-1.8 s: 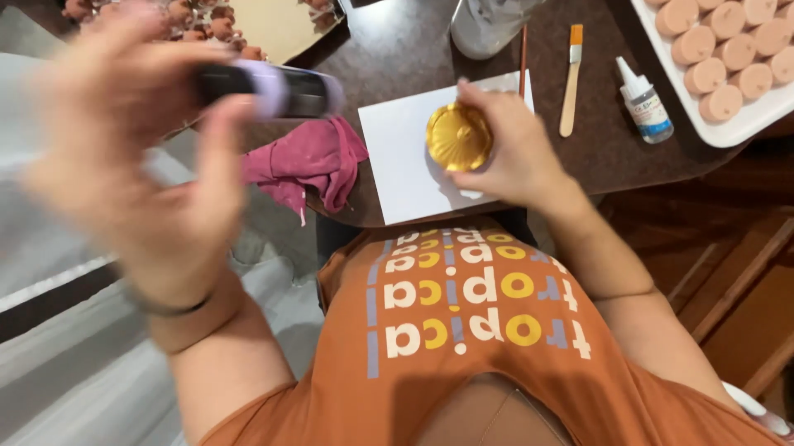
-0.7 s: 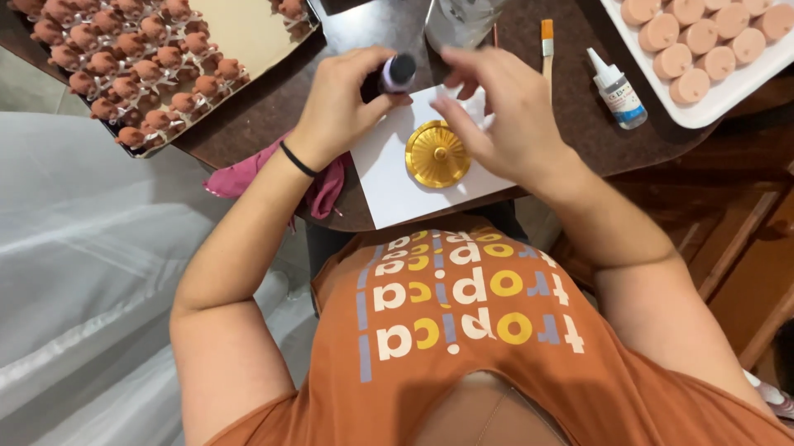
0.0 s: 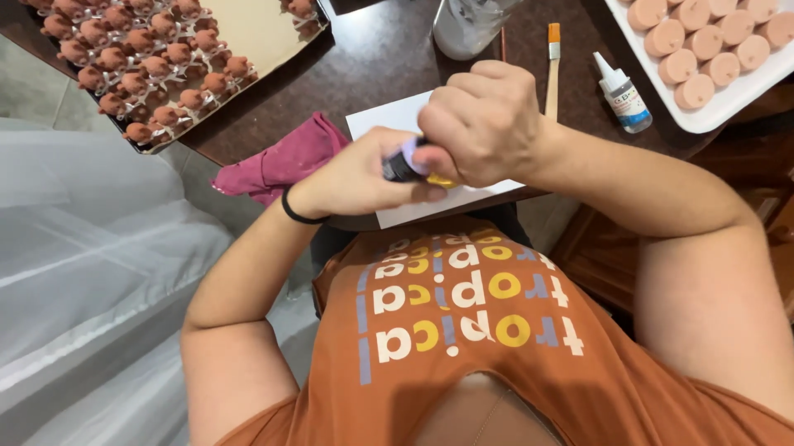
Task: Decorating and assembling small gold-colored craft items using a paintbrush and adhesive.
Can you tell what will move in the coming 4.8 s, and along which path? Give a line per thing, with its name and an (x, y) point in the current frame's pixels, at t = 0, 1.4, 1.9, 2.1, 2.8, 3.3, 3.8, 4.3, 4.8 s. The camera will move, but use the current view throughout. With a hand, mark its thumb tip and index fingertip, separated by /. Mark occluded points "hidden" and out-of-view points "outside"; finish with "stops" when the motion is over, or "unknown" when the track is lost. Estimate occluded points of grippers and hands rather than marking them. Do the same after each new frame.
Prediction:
lavender paint bottle: (402, 164) (397, 113) (400, 100) stops
small black bottle cap: (423, 151) (474, 110) (477, 118) (477, 118) (477, 112) (485, 133) (483, 148) (482, 149) (397, 158)
thin red-brown paintbrush: (502, 45) (502, 45) (502, 45) (547, 61) hidden (662, 114) (636, 148) (637, 143) outside
left hand: (445, 198)/(441, 185) (406, 126)/(403, 85) (434, 156)/(398, 137) (461, 210)/(448, 164) (474, 128)/(466, 111) (479, 139)/(481, 119) (479, 150)/(481, 132) (478, 151)/(480, 130) (401, 162)/(398, 145)
right hand: (424, 159)/(444, 132) (464, 128)/(469, 95) (512, 101)/(538, 109) (518, 91)/(540, 99) (608, 112)/(609, 112) (550, 182)/(547, 178) (524, 183)/(518, 178) (527, 180)/(520, 177) (571, 129)/(566, 124)

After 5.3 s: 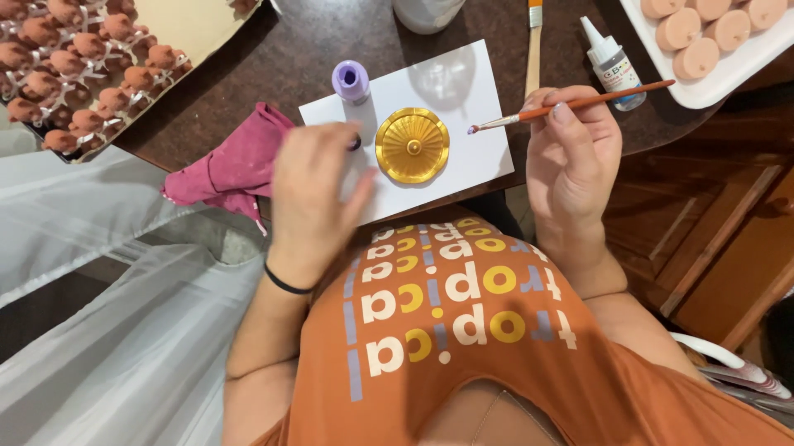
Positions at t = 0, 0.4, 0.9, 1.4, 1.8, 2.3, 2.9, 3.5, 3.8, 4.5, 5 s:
gold and lavender round craft piece: (412, 146) (443, 139) (326, 248) (304, 248) (303, 269) (314, 268) (313, 267) (313, 269) (312, 269) (318, 267) (323, 265)
thin red-brown paintbrush: (571, 105) (630, 99) (455, 285) (442, 339) (410, 302) (401, 306) (400, 308) (401, 301) (412, 302) (423, 298) (429, 298)
left hand: (375, 171)/(363, 127) (429, 167)/(439, 95) (392, 276)/(360, 171) (391, 242)/(345, 191) (389, 268)/(358, 211) (383, 269)/(373, 221) (384, 272)/(373, 222) (386, 274)/(373, 222) (383, 274)/(371, 222) (385, 277)/(376, 221) (391, 274)/(376, 222)
right hand: (557, 108)/(550, 99) (593, 119)/(593, 112) (530, 207)/(527, 200) (489, 280)/(484, 269) (484, 250)/(483, 242) (465, 256)/(460, 253) (459, 258)/(456, 258) (459, 253)/(456, 254) (455, 262)/(453, 265) (459, 264)/(454, 268) (455, 268)/(449, 271)

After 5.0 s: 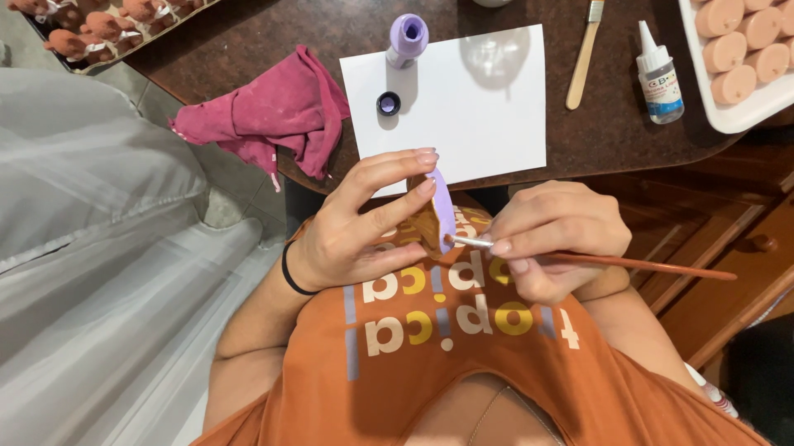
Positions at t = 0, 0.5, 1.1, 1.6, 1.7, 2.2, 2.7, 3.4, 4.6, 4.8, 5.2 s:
thin red-brown paintbrush: (588, 259) (596, 264) (589, 265) (598, 266) (592, 265) (595, 273) (599, 261) (602, 283) (583, 293) (594, 300) (588, 302)
left hand: (431, 247)/(432, 189) (429, 249)/(433, 188) (429, 251)/(433, 188) (429, 253)/(433, 188) (430, 253)/(433, 189) (430, 252)/(433, 188) (431, 250)/(435, 190) (431, 246)/(432, 188) (432, 251)/(428, 184) (430, 251)/(428, 184) (429, 254)/(419, 172)
right hand: (511, 248)/(499, 251) (512, 255)/(497, 258) (512, 256)/(495, 258) (512, 257)/(498, 263) (514, 257)/(499, 260) (514, 253)/(501, 257) (522, 240)/(505, 248) (519, 255)/(501, 256) (510, 268)/(493, 264) (511, 274)/(492, 276) (523, 277)/(500, 273)

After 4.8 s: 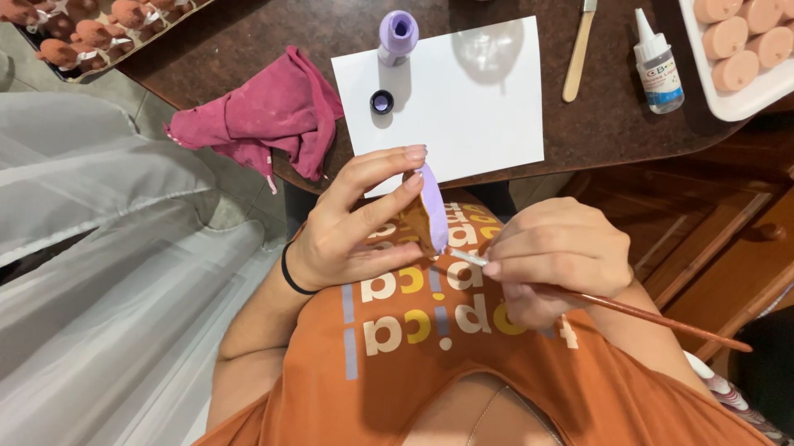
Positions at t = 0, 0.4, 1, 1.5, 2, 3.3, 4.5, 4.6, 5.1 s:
gold and lavender round craft piece: (427, 211) (423, 208) (311, 177) (346, 179) (348, 170) (388, 185) (397, 190) stops
thin red-brown paintbrush: (588, 297) (582, 299) (520, 133) (461, 117) (500, 105) (564, 272) (560, 264) stops
left hand: (424, 250)/(420, 182) (423, 252)/(410, 171) (293, 232)/(296, 124) (324, 217)/(342, 137) (318, 203)/(346, 137) (380, 193)/(362, 137) (384, 196)/(375, 146) stops
right hand: (504, 272)/(486, 274) (516, 275)/(494, 271) (455, 122)/(450, 113) (407, 114)/(404, 112) (435, 102)/(434, 104) (533, 262)/(520, 258) (525, 257)/(510, 251) stops

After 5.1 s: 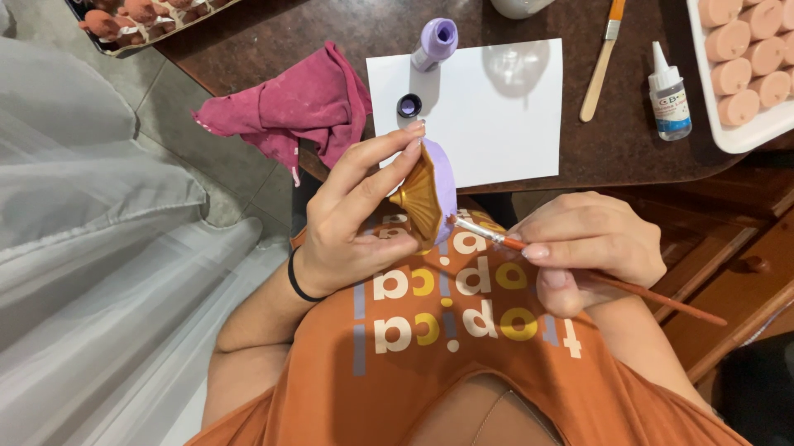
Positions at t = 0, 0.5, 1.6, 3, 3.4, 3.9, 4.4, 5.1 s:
gold and lavender round craft piece: (429, 193) (427, 193) (426, 193) (427, 191) (425, 193) (431, 204) (444, 220) (453, 221)
thin red-brown paintbrush: (581, 269) (577, 282) (575, 287) (574, 301) (588, 300) (623, 234) (554, 250) (550, 258)
left hand: (410, 197)/(415, 148) (404, 199)/(414, 148) (406, 201)/(413, 147) (409, 196)/(414, 146) (418, 196)/(412, 149) (428, 234)/(430, 157) (453, 270)/(455, 174) (460, 277)/(467, 175)
right hand: (549, 258)/(533, 254) (542, 269)/(520, 267) (539, 278)/(517, 277) (543, 293)/(516, 284) (554, 293)/(527, 286) (593, 260)/(590, 258) (481, 226)/(537, 261) (482, 229)/(536, 270)

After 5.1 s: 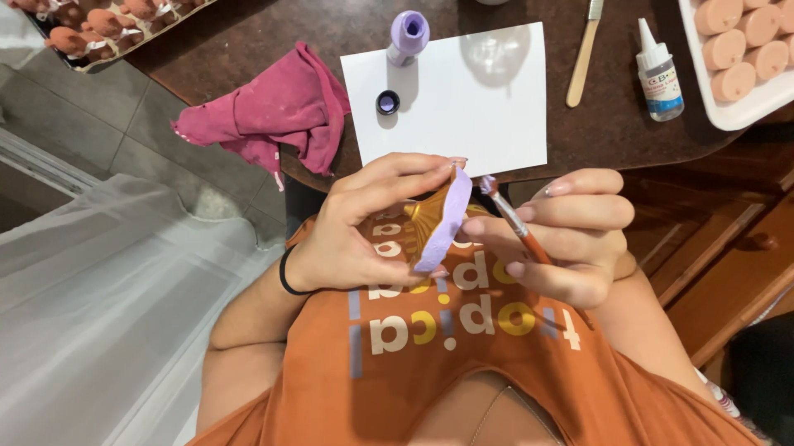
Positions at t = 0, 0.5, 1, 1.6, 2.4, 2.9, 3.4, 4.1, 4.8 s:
gold and lavender round craft piece: (438, 219) (443, 213) (442, 196) (446, 200) (435, 201) (432, 200) (431, 198) (425, 192) (329, 177)
thin red-brown paintbrush: (538, 253) (563, 214) (583, 196) (568, 192) (653, 201) (605, 272) (604, 275) (576, 311) (482, 141)
left hand: (449, 275)/(449, 171) (455, 269)/(453, 164) (447, 208)/(434, 146) (459, 224)/(436, 153) (441, 212)/(430, 155) (428, 204)/(422, 153) (427, 201)/(423, 153) (418, 202)/(414, 145) (372, 210)/(303, 136)
right hand: (469, 225)/(524, 267) (489, 220)/(512, 220) (478, 243)/(568, 192) (484, 225)/(555, 198) (631, 204)/(611, 163) (570, 262)/(550, 249) (569, 264)/(544, 251) (538, 292)/(511, 285) (443, 126)/(437, 126)

